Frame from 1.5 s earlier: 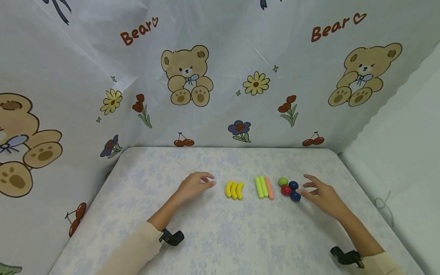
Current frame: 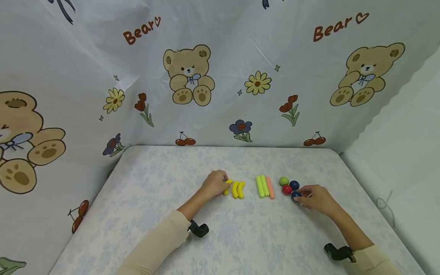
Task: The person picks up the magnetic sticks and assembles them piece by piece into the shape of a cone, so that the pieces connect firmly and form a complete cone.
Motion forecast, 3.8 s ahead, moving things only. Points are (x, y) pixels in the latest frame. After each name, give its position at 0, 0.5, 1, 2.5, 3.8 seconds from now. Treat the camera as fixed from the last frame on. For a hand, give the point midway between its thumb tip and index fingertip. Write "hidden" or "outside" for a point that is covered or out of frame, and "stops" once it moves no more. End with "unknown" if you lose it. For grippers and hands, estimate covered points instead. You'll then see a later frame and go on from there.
yellow curved magnetic stick: (226, 188) (223, 188) (220, 189) (221, 216) (221, 222)
dark blue magnetic ball: (296, 196) (296, 199) (295, 198) (251, 205) (233, 208)
left hand: (232, 184) (228, 185) (227, 185) (229, 213) (229, 213)
right hand: (300, 198) (301, 200) (299, 202) (254, 206) (236, 209)

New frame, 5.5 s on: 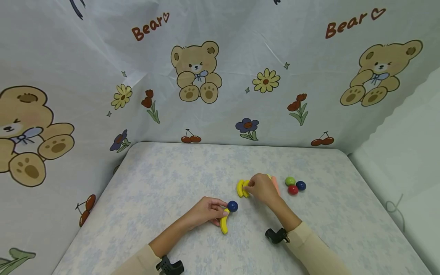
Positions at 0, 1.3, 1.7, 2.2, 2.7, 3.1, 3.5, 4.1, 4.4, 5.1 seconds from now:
yellow curved magnetic stick: (245, 188) (246, 189) (246, 197) (242, 203) (242, 203) (242, 201) (243, 202) (242, 206) stops
dark blue magnetic ball: (232, 206) (233, 206) (230, 202) (227, 198) (227, 196) (227, 197) (228, 197) (227, 203) stops
left hand: (232, 212) (232, 211) (230, 207) (228, 202) (227, 202) (227, 202) (227, 201) (228, 205) (228, 207) (228, 209)
right hand: (249, 191) (251, 194) (247, 199) (246, 204) (246, 204) (245, 203) (245, 202) (243, 206) stops

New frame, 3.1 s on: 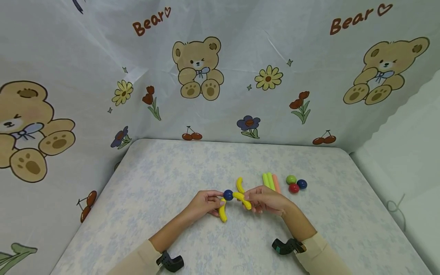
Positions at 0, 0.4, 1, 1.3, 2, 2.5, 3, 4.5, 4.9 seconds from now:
yellow curved magnetic stick: (222, 212) (222, 211) (221, 216) (220, 217) (221, 220) (222, 222) (222, 223) (226, 227) (226, 227)
dark blue magnetic ball: (228, 195) (229, 195) (227, 200) (227, 202) (226, 203) (226, 205) (226, 206) stops
left hand: (228, 200) (228, 199) (229, 203) (229, 205) (229, 207) (229, 209) (229, 206) (227, 210) (227, 210)
right hand: (246, 201) (245, 200) (243, 204) (242, 205) (243, 206) (242, 205) (247, 207) (301, 170) (309, 171)

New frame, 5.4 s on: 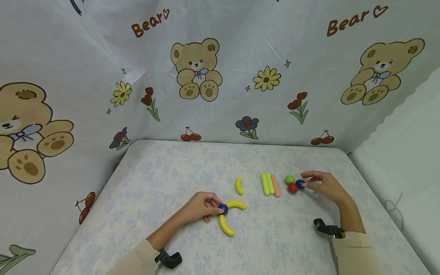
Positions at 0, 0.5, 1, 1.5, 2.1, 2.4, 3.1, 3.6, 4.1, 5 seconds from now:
yellow curved magnetic stick: (225, 227) (225, 227) (225, 227) (225, 227) (225, 227) (225, 227) (225, 227) (224, 228) (226, 228) (230, 237)
yellow curved magnetic stick: (236, 204) (236, 204) (236, 204) (236, 204) (236, 204) (236, 204) (237, 205) (234, 202) (227, 201) (225, 208)
dark blue magnetic ball: (223, 209) (223, 208) (223, 208) (223, 209) (223, 210) (223, 210) (223, 210) (221, 209) (218, 213) (218, 224)
dark blue magnetic ball: (300, 184) (299, 183) (301, 177) (293, 176) (273, 192) (266, 198) (256, 207) (253, 207) (247, 206) (239, 205)
left hand: (226, 210) (226, 210) (226, 209) (227, 210) (226, 210) (227, 203) (240, 204) (237, 205) (232, 202) (231, 209)
right hand: (306, 180) (303, 182) (305, 175) (297, 175) (277, 193) (269, 199) (258, 208) (255, 208) (249, 207) (242, 206)

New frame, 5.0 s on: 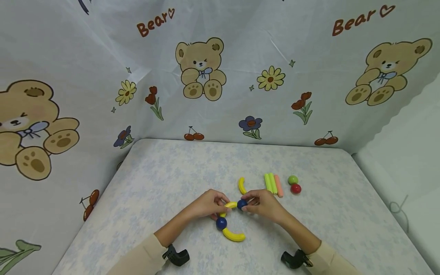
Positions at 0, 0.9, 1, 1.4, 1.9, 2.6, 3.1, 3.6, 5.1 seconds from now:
yellow curved magnetic stick: (233, 237) (231, 234) (231, 233) (231, 233) (229, 233) (227, 231) (227, 230) (227, 230) (228, 226)
yellow curved magnetic stick: (228, 208) (223, 207) (222, 206) (221, 207) (219, 207) (217, 205) (218, 204) stops
yellow curved magnetic stick: (241, 186) (241, 186) (241, 186) (241, 186) (241, 186) (243, 190) (245, 194) (247, 195) (248, 199)
dark blue magnetic ball: (221, 223) (218, 222) (218, 222) (217, 223) (215, 222) (214, 220) stops
dark blue magnetic ball: (242, 205) (236, 204) (235, 202) (234, 202) (232, 202) (230, 201) (230, 200) stops
left hand: (234, 209) (231, 205) (230, 205) (229, 204) (228, 204) (226, 203) (226, 202) (225, 201) (225, 198)
right hand: (245, 206) (249, 192) (249, 189) (247, 182) (245, 185) (248, 195) (249, 199) stops

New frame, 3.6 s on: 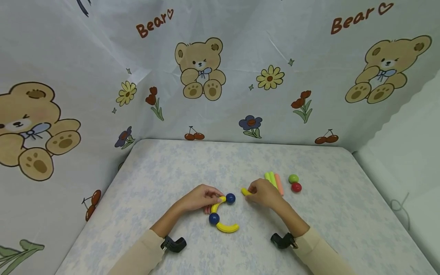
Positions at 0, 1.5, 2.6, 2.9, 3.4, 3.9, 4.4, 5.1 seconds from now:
yellow curved magnetic stick: (228, 228) (229, 225) (230, 226) (230, 226) (235, 227) stops
yellow curved magnetic stick: (217, 203) (218, 200) (218, 202) (218, 202) (216, 208) (216, 213) stops
yellow curved magnetic stick: (247, 194) (249, 198) (245, 198) (245, 198) (240, 195) stops
dark blue magnetic ball: (214, 218) (215, 216) (216, 217) (215, 217) (219, 223) (223, 226) stops
left hand: (226, 200) (226, 197) (226, 198) (226, 199) (223, 204) (221, 202) (234, 188) (240, 195)
right hand: (250, 197) (249, 199) (246, 199) (249, 202) (245, 197) (246, 194) (253, 219) (248, 227)

